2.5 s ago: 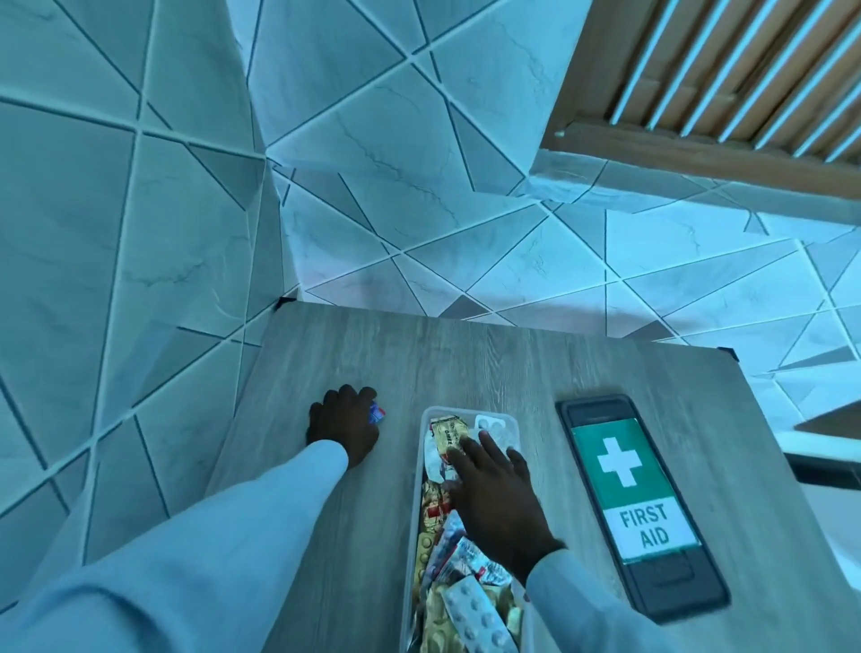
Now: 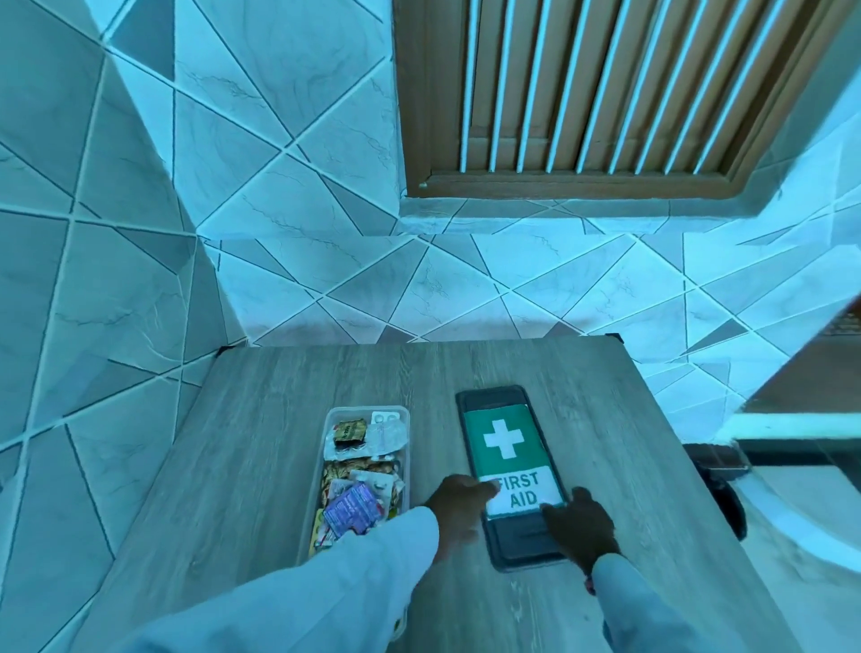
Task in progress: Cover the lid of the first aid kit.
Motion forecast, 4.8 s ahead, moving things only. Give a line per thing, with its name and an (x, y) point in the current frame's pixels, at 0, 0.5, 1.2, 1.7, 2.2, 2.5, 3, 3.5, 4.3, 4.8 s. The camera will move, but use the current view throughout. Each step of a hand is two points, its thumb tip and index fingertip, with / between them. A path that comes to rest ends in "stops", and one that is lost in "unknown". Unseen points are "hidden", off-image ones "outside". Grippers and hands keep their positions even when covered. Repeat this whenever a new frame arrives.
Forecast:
dark lid with green first aid label: hidden hidden (370, 475) (350, 522) (340, 530) (341, 526) (342, 521) (347, 515) (358, 492) (350, 508)

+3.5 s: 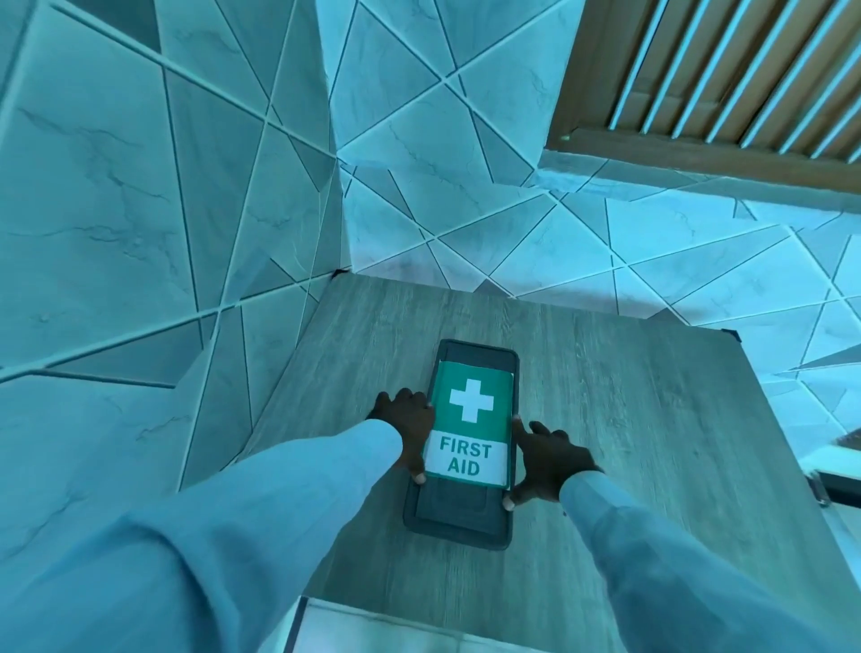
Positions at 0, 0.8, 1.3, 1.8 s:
left hand: (418, 478)/(431, 412) (425, 404)/(457, 339) (424, 451)/(445, 376) (426, 532)/(439, 428)
right hand: (509, 508)/(514, 416) (503, 403)/(504, 348) (493, 471)/(508, 389) (491, 547)/(510, 440)

